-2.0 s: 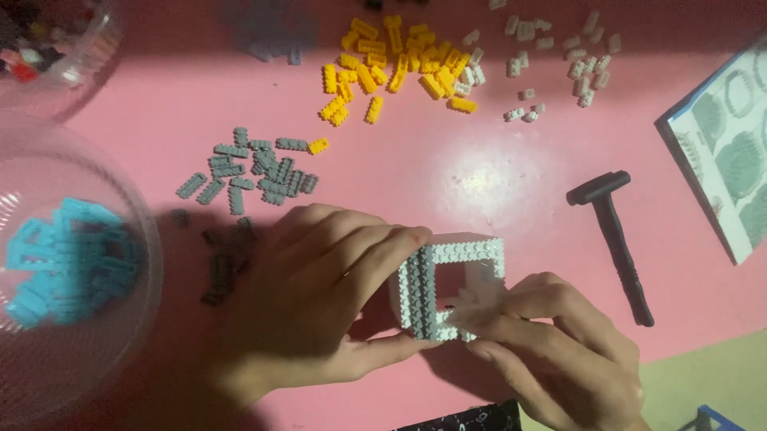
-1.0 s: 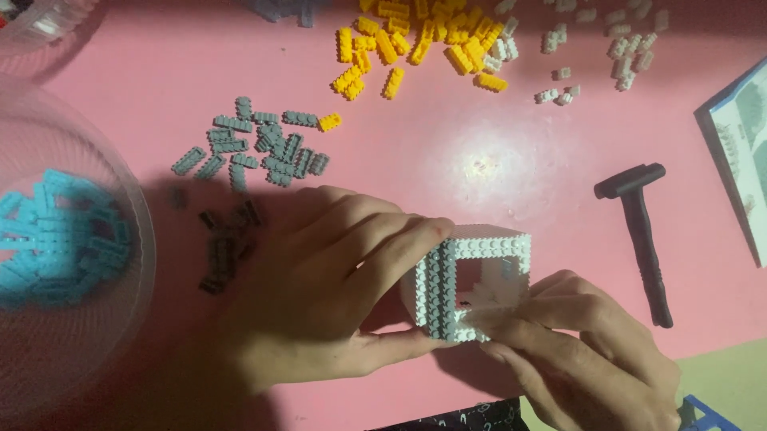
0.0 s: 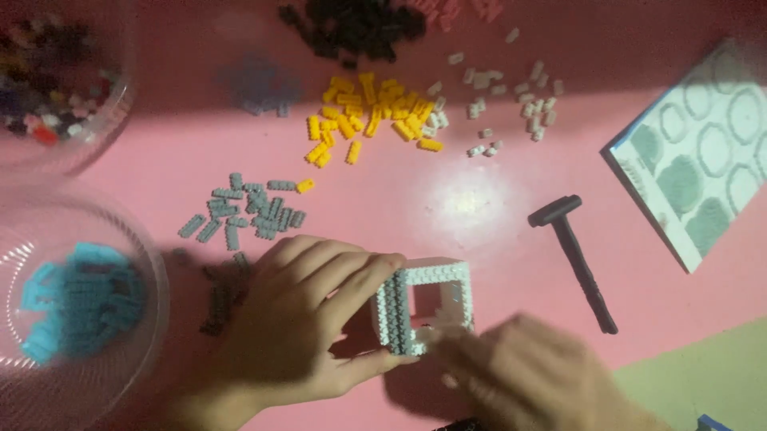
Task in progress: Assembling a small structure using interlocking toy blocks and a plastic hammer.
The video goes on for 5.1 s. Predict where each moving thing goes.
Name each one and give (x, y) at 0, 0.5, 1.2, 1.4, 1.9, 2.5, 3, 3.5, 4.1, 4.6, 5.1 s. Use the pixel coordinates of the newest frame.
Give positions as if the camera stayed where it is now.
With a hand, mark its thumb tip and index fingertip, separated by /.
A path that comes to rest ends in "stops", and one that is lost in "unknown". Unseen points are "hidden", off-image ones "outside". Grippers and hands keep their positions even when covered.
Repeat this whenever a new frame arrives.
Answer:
small white block: (491, 152) (490, 150) (530, 413) (494, 391) (479, 318) (477, 317) (491, 340) (448, 333) (448, 331) (447, 331) hidden
right hand: (473, 363)/(465, 339) (505, 161)/(498, 146) (531, 403)/(537, 386) (502, 404)/(498, 379) (493, 328)/(500, 295) (484, 336)/(484, 306) (488, 346)/(493, 320) (459, 351)/(463, 324) (464, 347)/(466, 324) (465, 352)/(460, 330) (477, 359)/(464, 332)

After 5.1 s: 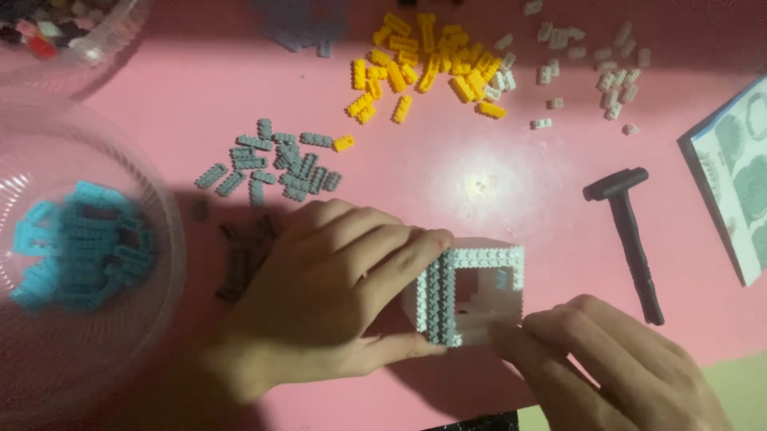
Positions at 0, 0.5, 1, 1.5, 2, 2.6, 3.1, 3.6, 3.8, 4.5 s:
white toy block house with pink door: (467, 293) (465, 293) (476, 336) (474, 351) (492, 345) (471, 356) (464, 374) (457, 379) (463, 379) (495, 335)
left hand: (431, 352)/(435, 234) (427, 345)/(435, 238) (435, 370)/(423, 248) (438, 371)/(437, 287) outside/(479, 275) outside/(480, 304) outside/(483, 317) outside/(482, 325) outside/(484, 324) (478, 418)/(461, 219)
right hand: (515, 357)/(504, 327) (502, 343)/(508, 326) (501, 427)/(603, 271) (474, 429)/(516, 298) (477, 407)/(508, 287) (481, 402)/(513, 295) (480, 421)/(502, 314) (477, 421)/(478, 311) (492, 420)/(487, 311) (506, 384)/(579, 269)

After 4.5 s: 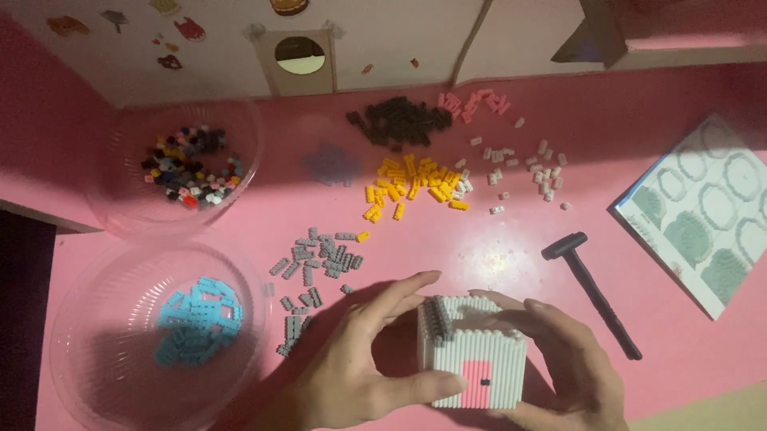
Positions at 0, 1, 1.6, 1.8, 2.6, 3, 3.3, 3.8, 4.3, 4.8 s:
white toy block house with pink door: (472, 353) (453, 329) (455, 336) (455, 338) (466, 359) (465, 355) (463, 344) stops
left hand: (453, 394)/(437, 273) (432, 374)/(418, 254) (426, 359)/(417, 268) (428, 364)/(419, 266) (433, 406)/(437, 280) (435, 410)/(431, 276) (440, 406)/(433, 274) (434, 392)/(447, 297) (427, 385)/(450, 298) (434, 391)/(448, 294)
right hand: (496, 403)/(528, 303) (516, 368)/(531, 294) (495, 406)/(499, 299) (490, 408)/(500, 302) (490, 416)/(482, 308) (497, 416)/(495, 308) (493, 404)/(485, 305) (481, 394)/(490, 300) stops

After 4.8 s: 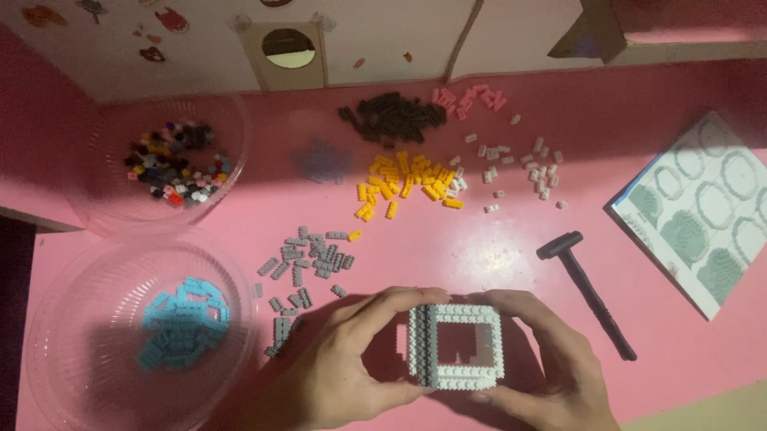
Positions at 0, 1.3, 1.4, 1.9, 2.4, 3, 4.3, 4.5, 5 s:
white toy block house with pink door: (454, 346) (452, 336) (448, 336) (471, 309) (484, 237) stops
left hand: (425, 395)/(441, 296) (434, 393)/(430, 295) (424, 384)/(427, 290) (411, 367)/(430, 322) (306, 414)/(285, 394) (277, 398)/(249, 375) (391, 296)/(375, 275) (357, 159)/(360, 163) (351, 123)/(356, 119)
right hand: (474, 397)/(488, 300) (475, 387)/(493, 294) (467, 386)/(491, 294) (446, 349)/(504, 276) (333, 364)/(309, 333) (340, 392)/(313, 370) (404, 112)/(401, 93) (419, 110)/(412, 89) (477, 120)/(463, 113)

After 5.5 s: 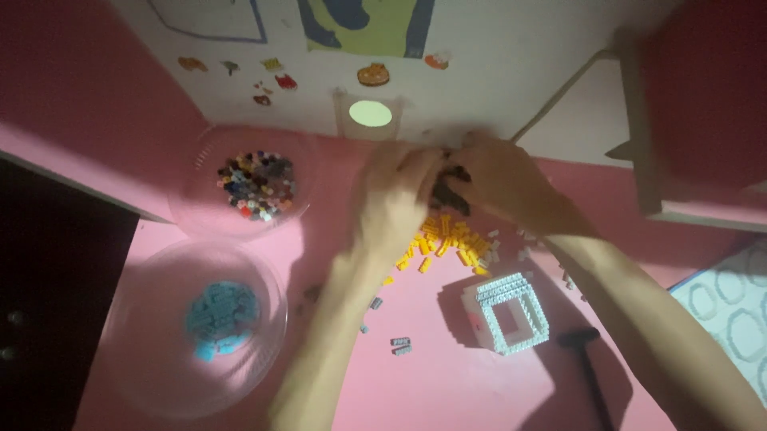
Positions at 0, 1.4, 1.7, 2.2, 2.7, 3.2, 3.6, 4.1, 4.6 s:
gray block strip: hidden outside (427, 429) (419, 428) (423, 430) (415, 423) (411, 424) (416, 427) (419, 428)
gray block: hidden (445, 390) (445, 390) (445, 390) (445, 390) (445, 390) (445, 390) (440, 419) outside
left hand: (430, 168)/(432, 157) (396, 430)/(403, 410) outside/(404, 416) (403, 424)/(397, 414) (397, 428)/(401, 409) outside/(402, 408) (395, 428)/(403, 410) outside/(404, 417) (401, 426)/(400, 417)
right hand: (452, 180)/(458, 169) outside/(431, 421) outside/(429, 416) outside/(424, 421) outside/(426, 418) outside/(421, 417) outside/(423, 413) (445, 414)/(452, 400) outside/(438, 419)

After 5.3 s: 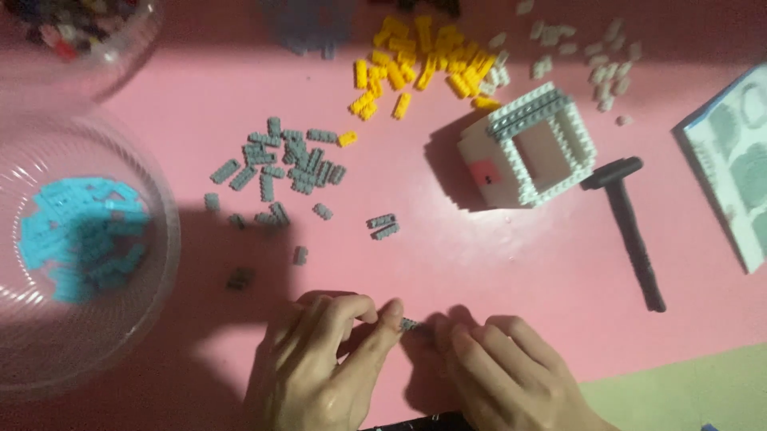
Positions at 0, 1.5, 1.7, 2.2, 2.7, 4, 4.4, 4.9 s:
white toy block house with pink door: (527, 147) (527, 201) (529, 205) (525, 205) (542, 202) (521, 207) (542, 235) (642, 320)
gray block strip: (411, 326) (528, 298) (525, 295) (605, 282) (596, 239) (586, 246) hidden hidden
left hand: (387, 343)/(397, 316) (508, 257)/(522, 104) (499, 262)/(521, 103) (491, 255)/(509, 104) (546, 289)/(537, 113) (530, 255)/(540, 172) (573, 277)/(599, 107) (671, 378)/(763, 385)
right hand: (456, 356)/(454, 321) (508, 341)/(530, 249) (510, 342)/(529, 255) (570, 331)/(605, 237) (577, 285)/(601, 196) (572, 200)/(592, 164) (605, 216)/(626, 188) (699, 286)/(760, 264)

